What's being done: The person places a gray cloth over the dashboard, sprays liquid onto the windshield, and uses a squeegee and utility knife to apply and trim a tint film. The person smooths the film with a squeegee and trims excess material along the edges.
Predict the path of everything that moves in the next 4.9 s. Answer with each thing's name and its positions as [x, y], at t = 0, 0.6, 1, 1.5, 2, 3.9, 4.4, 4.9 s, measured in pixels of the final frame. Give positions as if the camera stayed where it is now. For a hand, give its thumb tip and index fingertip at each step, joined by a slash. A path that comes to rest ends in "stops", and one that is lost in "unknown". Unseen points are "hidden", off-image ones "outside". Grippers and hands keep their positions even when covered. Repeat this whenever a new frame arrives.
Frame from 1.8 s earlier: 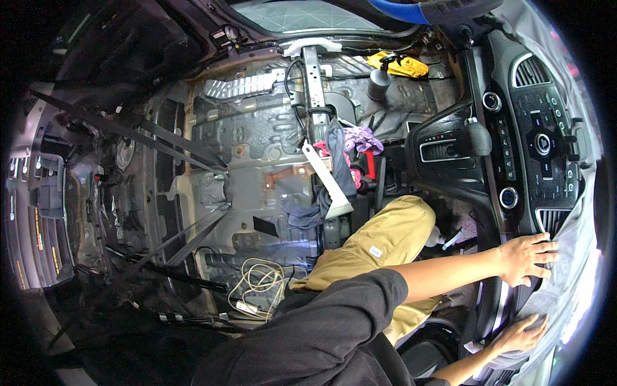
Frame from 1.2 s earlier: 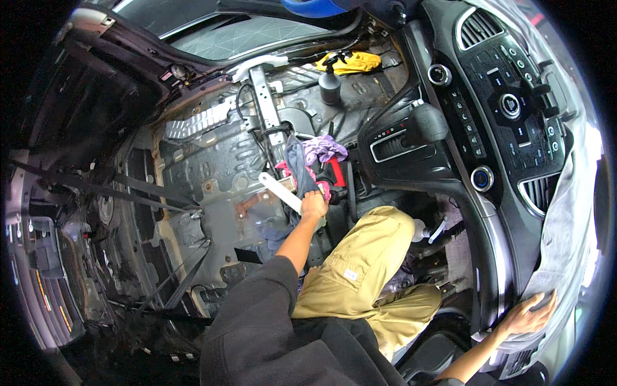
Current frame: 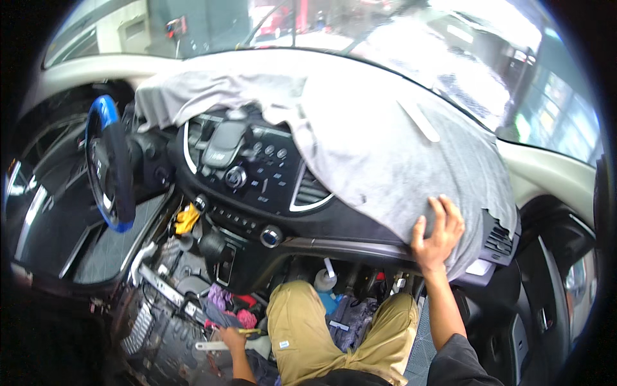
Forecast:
yellow utility knife: [245, 331] [415, 260] [516, 223] [556, 215] [507, 225] hidden hidden hidden
left hand: [241, 334]/[233, 333] [392, 291]/[389, 280] [390, 165]/[385, 152] [378, 159]/[372, 143] [379, 157]/[375, 142] [368, 176]/[364, 158] [366, 172]/[363, 151] [364, 174]/[361, 152]
right hand: [421, 218]/[431, 198] [412, 290]/[414, 252] [505, 245]/[512, 208] [556, 220]/[550, 196] [516, 227]/[501, 256] unknown

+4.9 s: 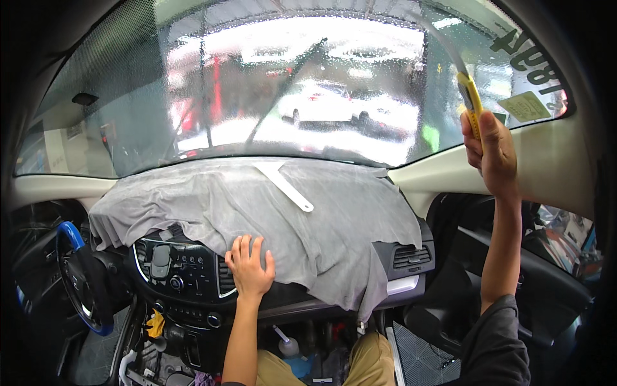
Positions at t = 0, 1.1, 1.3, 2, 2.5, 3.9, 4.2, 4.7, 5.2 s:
yellow utility knife: [469, 96] [359, 126] [363, 137] [349, 147] [315, 135] [247, 103] [238, 92] [282, 136] [190, 91]
left hand: [268, 254]/[260, 239] [273, 253]/[263, 238] [272, 253]/[262, 238] [278, 250]/[268, 235] [279, 251]/[268, 237] [284, 250]/[270, 237] [279, 249]/[266, 237] [289, 250]/[276, 237] [280, 248]/[265, 235]
right hand: [483, 108]/[462, 135] [379, 133]/[387, 148] [374, 139]/[382, 155] [343, 144]/[354, 154] [325, 134]/[335, 144] [257, 122]/[275, 133] [245, 98]/[255, 116] [274, 130]/[296, 140] [206, 107]/[222, 120]

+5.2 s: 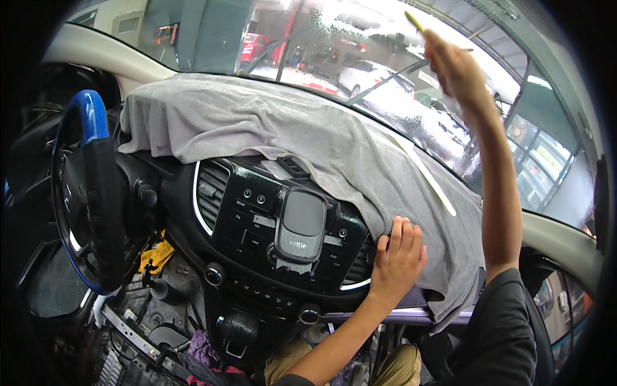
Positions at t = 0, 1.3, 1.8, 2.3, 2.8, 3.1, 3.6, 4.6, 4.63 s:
yellow utility knife: [416, 24] [473, 215] [474, 209] [544, 179] [518, 146] [514, 160] [500, 139] [495, 186] [489, 172]
left hand: [426, 249]/[418, 230] [418, 256]/[417, 231] [456, 214]/[453, 197] [442, 219]/[437, 203] [439, 220]/[435, 202] [442, 222]/[437, 206] [440, 221]/[436, 206] [445, 228]/[443, 212] [442, 227]/[440, 211]
right hand: [432, 56]/[427, 78] [470, 225]/[479, 216] [473, 219]/[476, 216] [550, 194]/[549, 197] [526, 176]/[530, 183] [526, 178]/[529, 185] [506, 165]/[508, 171] [496, 190]/[500, 202] [492, 181]/[496, 195]

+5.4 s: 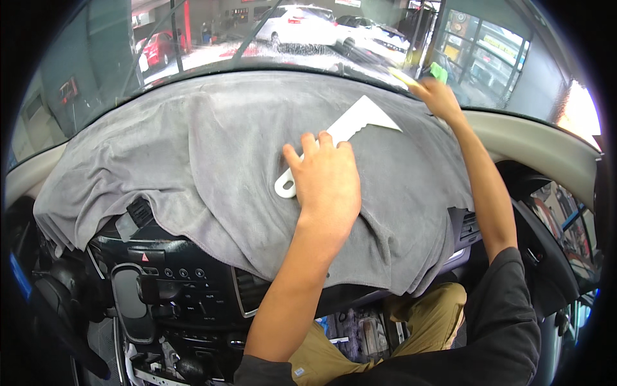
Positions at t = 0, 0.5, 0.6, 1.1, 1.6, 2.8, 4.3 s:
yellow utility knife: [406, 80] [291, 21] [289, 16] [385, 75] [375, 76] [247, 43] [333, 66]
white long-handled squeegee: [338, 134] [328, 134] [328, 133] [347, 132] [352, 131] [370, 151] [352, 136]
left hand: [333, 171]/[336, 154] [330, 162]/[331, 149] [329, 163]/[330, 151] [356, 164]/[349, 149] [361, 166]/[353, 147] [415, 183]/[398, 150] [398, 178]/[386, 148]
right hand: [408, 86]/[421, 95] [306, 36]/[330, 46] [308, 32]/[322, 37] [384, 80]/[397, 80] [362, 75]/[378, 77] [248, 54]/[264, 46] [321, 67]/[343, 63]

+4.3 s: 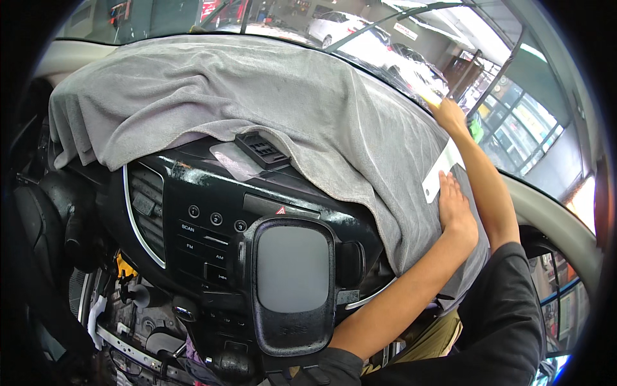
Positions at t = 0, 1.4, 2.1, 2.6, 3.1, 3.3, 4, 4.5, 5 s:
yellow utility knife: [431, 101] [506, 168] [510, 247] [540, 99] hidden hidden hidden [556, 227] [574, 200]
white long-handled squeegee: [441, 169] [440, 171] [437, 163] [433, 160] [435, 159] [432, 158] [428, 156] [446, 157] [448, 164]
left hand: [466, 215]/[461, 188] [465, 222]/[458, 193] [457, 205]/[446, 186] [445, 203]/[434, 176] [445, 195]/[435, 170] [442, 197]/[429, 172] [433, 193]/[422, 166] [436, 194]/[429, 175] [422, 211]/[420, 191]
right hand: [424, 98]/[437, 102] [503, 171]/[513, 176] [506, 259]/[512, 254] [550, 127]/[550, 127] unknown

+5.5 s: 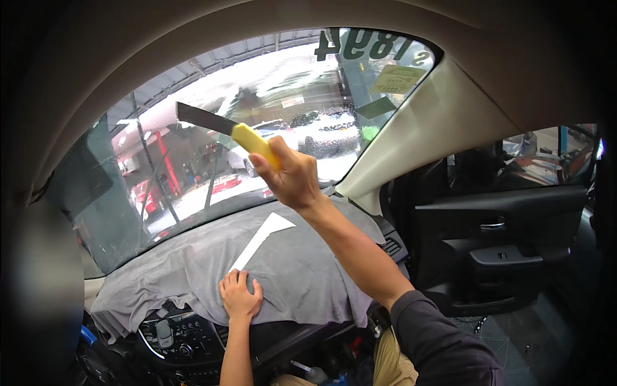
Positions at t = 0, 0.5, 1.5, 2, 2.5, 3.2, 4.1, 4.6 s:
yellow utility knife: [253, 144] [358, 118] [272, 152] [287, 218] [301, 195] [311, 181] [338, 254] [339, 136]
left hand: [256, 282]/[246, 275] [255, 282]/[245, 273] [246, 291]/[235, 278] [251, 289]/[243, 277] [250, 289]/[242, 277] [254, 286]/[245, 275] [257, 282]/[248, 273] [265, 264]/[254, 263]
right hand: [281, 142]/[287, 146] [353, 129]/[340, 135] [276, 163]/[258, 170] [304, 212]/[289, 209] [308, 190]/[303, 191] [327, 174]/[309, 172] [347, 251]/[332, 242] [353, 143]/[362, 134]

